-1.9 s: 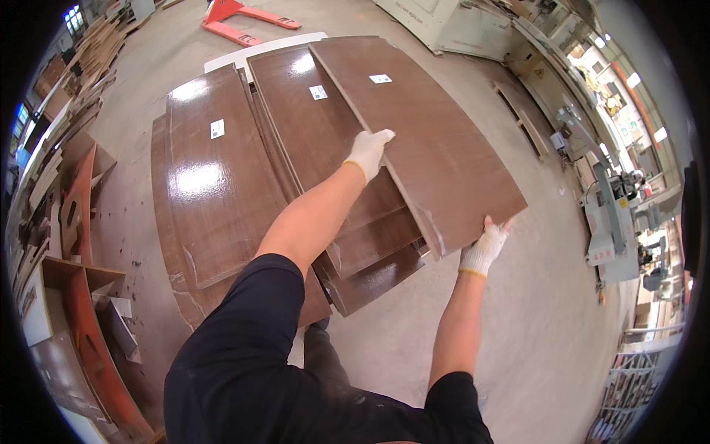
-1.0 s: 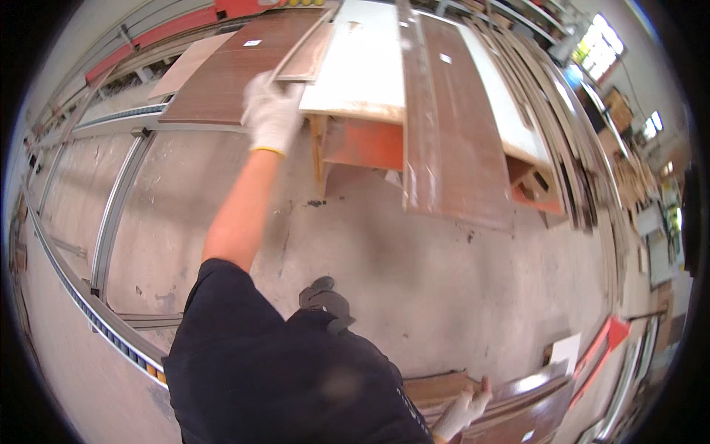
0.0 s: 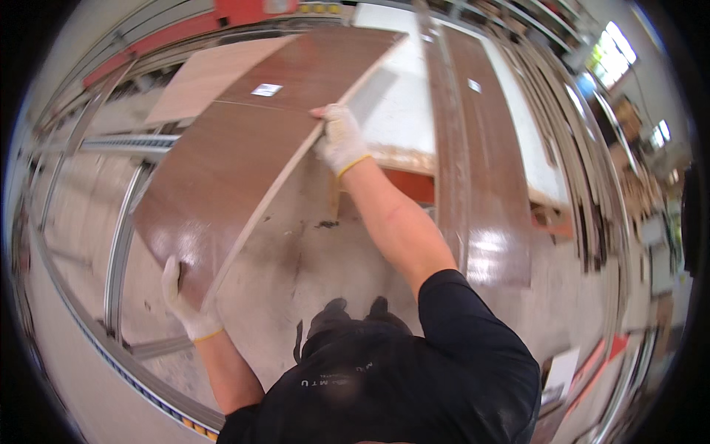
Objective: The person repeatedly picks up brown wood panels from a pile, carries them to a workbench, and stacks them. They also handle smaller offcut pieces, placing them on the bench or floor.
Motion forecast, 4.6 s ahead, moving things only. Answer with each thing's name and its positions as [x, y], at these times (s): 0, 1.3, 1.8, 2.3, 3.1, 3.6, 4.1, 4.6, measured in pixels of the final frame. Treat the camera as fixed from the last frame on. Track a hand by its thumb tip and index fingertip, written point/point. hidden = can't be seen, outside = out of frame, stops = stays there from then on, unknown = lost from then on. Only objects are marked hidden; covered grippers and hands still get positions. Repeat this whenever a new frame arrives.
wide brown wood panel: [244, 144] outside outside outside outside stops
left hand: [173, 259]/[180, 237] [565, 430]/[567, 428] outside outside outside/[528, 439] [561, 362]/[553, 351] [274, 133]/[240, 141] [235, 191]/[241, 188]
right hand: [318, 113]/[323, 109] outside outside outside outside [506, 410]/[505, 410] [511, 304]/[513, 293] [353, 87]/[338, 92]

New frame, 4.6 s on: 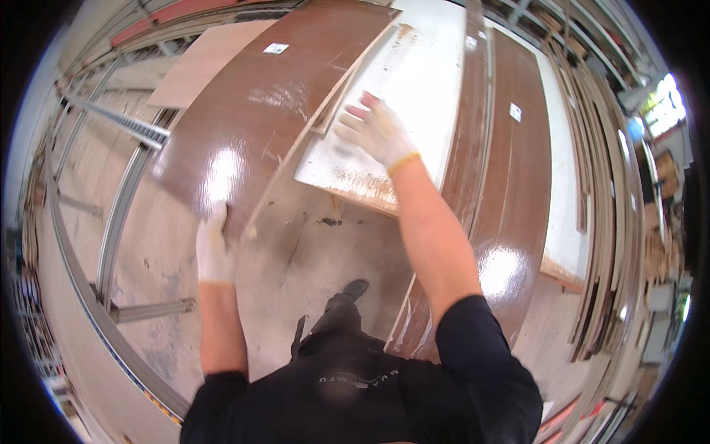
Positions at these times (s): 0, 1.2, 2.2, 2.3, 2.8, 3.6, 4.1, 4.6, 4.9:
glossy brown wood panel: [266, 100] [552, 443] hidden outside outside outside stops
left hand: [218, 205]/[227, 200] [580, 273]/[588, 252] outside outside outside outside outside outside outside
right hand: [371, 99]/[353, 100] outside outside outside outside outside outside outside outside

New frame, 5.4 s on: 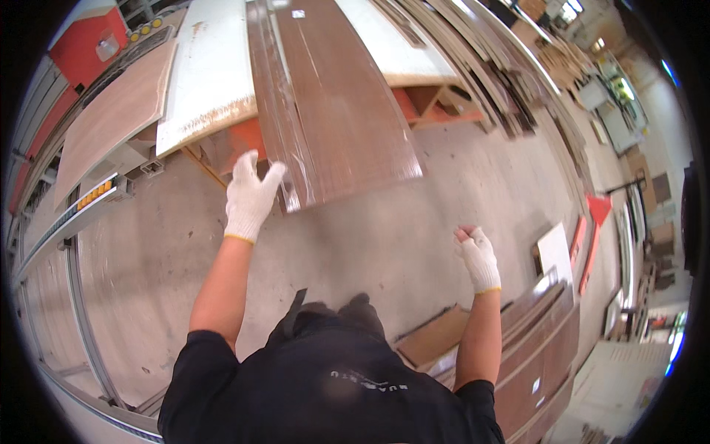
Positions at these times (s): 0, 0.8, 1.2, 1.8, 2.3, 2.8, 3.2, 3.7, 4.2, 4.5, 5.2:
long brown wood panel: [338, 83] [319, 73] [285, 83] [267, 78] [266, 67] [259, 55] [268, 61] [267, 77] [289, 85] [304, 76] [336, 99]
narrow brown wood strip: [266, 94] [257, 67] [229, 71] [208, 75] [208, 79] [208, 54] [205, 64] [204, 76] [225, 100] [245, 87] [275, 128]
narrow brown wood strip: [281, 94] [268, 69] [240, 74] [219, 77] [219, 77] [220, 55] [217, 63] [216, 77] [239, 95] [259, 81] [289, 125]
wooden stick cutter with blade: hidden hidden hidden hidden outside outside outside outside outside [397, 15] [439, 118]
left hand: [285, 169]/[260, 157] [269, 134]/[231, 138] [214, 136]/[192, 144] [207, 141]/[184, 141] [237, 96]/[217, 93] [248, 98]/[219, 98] [250, 94]/[223, 91] [211, 115]/[192, 131] [243, 140]/[226, 165] [279, 139]/[251, 155] [323, 58]/[310, 58]
right hand: [460, 231]/[460, 229] [365, 94]/[382, 99] [317, 98]/[340, 102] [306, 85]/[319, 89] [297, 10]/[304, 3] outside outside outside outside [398, 41]/[384, 29] [452, 155]/[448, 158]

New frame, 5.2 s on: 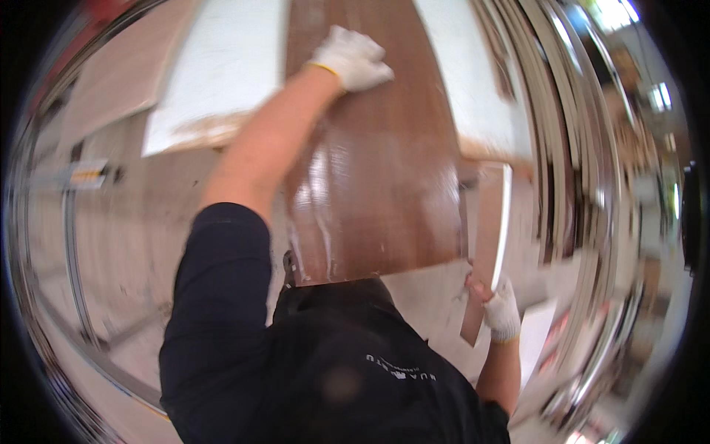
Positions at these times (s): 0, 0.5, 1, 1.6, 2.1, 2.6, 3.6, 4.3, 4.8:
long brown wood panel: [383, 133] [419, 160] [393, 83] [405, 161] stops
narrow brown wood strip: [300, 133] [325, 146] [323, 98] [321, 43] [314, 143] [317, 152] [279, 162] [263, 98] [199, 11]
narrow brown wood strip: [318, 133] [345, 152] [352, 101] [361, 44] [344, 148] [352, 164] [330, 162] [326, 118] [328, 61]
wooden stick cutter with blade: [488, 244] [456, 258] [446, 241] [413, 257] [388, 269] [401, 265] [324, 283] [477, 136] [487, 80]
left hand: [387, 70]/[370, 60] [436, 59]/[431, 40] [376, 40]/[357, 29] [358, 40]/[343, 25] [362, 37]/[353, 13] [350, 22]/[344, 4] [318, 43]/[316, 28] [328, 46]/[322, 25] [288, 23]/[291, 14]
right hand: [477, 283]/[474, 269] [436, 312]/[433, 298] [411, 279]/[409, 268] [388, 231]/[395, 226] [372, 327]/[380, 321] [392, 319]/[407, 346] [311, 331]/[323, 324] [478, 188]/[511, 210] [321, 69]/[342, 54]

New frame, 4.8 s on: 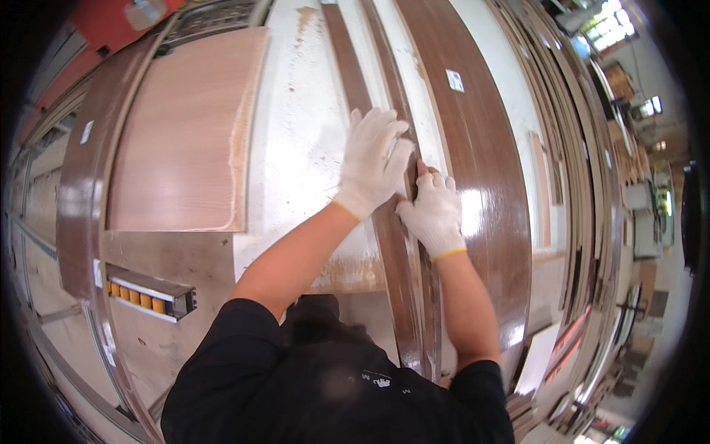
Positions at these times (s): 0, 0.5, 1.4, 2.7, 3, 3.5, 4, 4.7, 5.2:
long brown wood panel: [477, 166] [477, 166] [477, 166] [477, 166] [477, 166] [480, 294] outside outside outside
narrow brown wood strip: [377, 189] [377, 189] [446, 209] [611, 286] [599, 312] hidden hidden hidden hidden
narrow brown wood strip: [415, 172] [411, 144] [431, 189] [614, 287] [603, 314] hidden hidden hidden hidden
left hand: [401, 147]/[402, 131] [327, 168]/[317, 150] [413, 116]/[413, 119] [568, 260]/[558, 242] [412, 295]/[398, 300] [477, 211]/[474, 199] [562, 424]/[570, 413] outside [469, 441]/[465, 429]
right hand: [415, 188]/[432, 169] [412, 193]/[423, 167] [437, 308]/[461, 262] [577, 332]/[598, 316] [515, 356]/[524, 346] [481, 414]/[496, 393] outside outside outside

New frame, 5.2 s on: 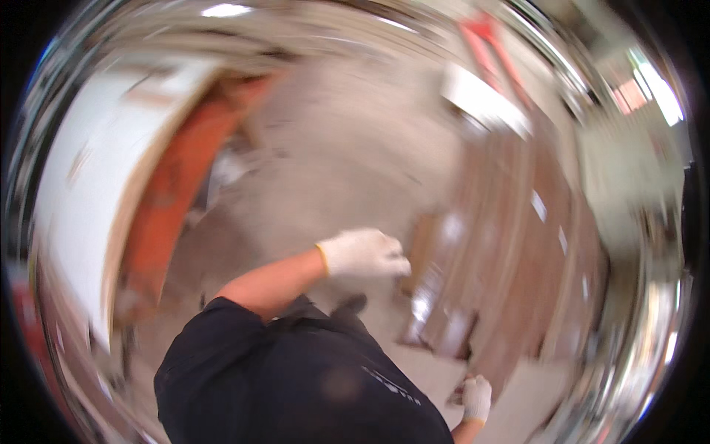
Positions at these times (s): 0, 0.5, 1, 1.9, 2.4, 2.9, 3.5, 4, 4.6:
short brown wood panel: [60, 344] [60, 344] [89, 383] [87, 384] hidden hidden [68, 193] [89, 184] [110, 183]
long brown strip with two labels: [67, 345] [67, 345] [132, 407] [157, 435] hidden hidden [58, 229] [72, 221] [82, 214]
left hand: [405, 267]/[390, 260] [119, 353]/[121, 356] [120, 376]/[139, 384] outside/[119, 434] unknown
right hand: [466, 375]/[459, 381] [113, 244]/[107, 241] [87, 370]/[85, 370] unknown

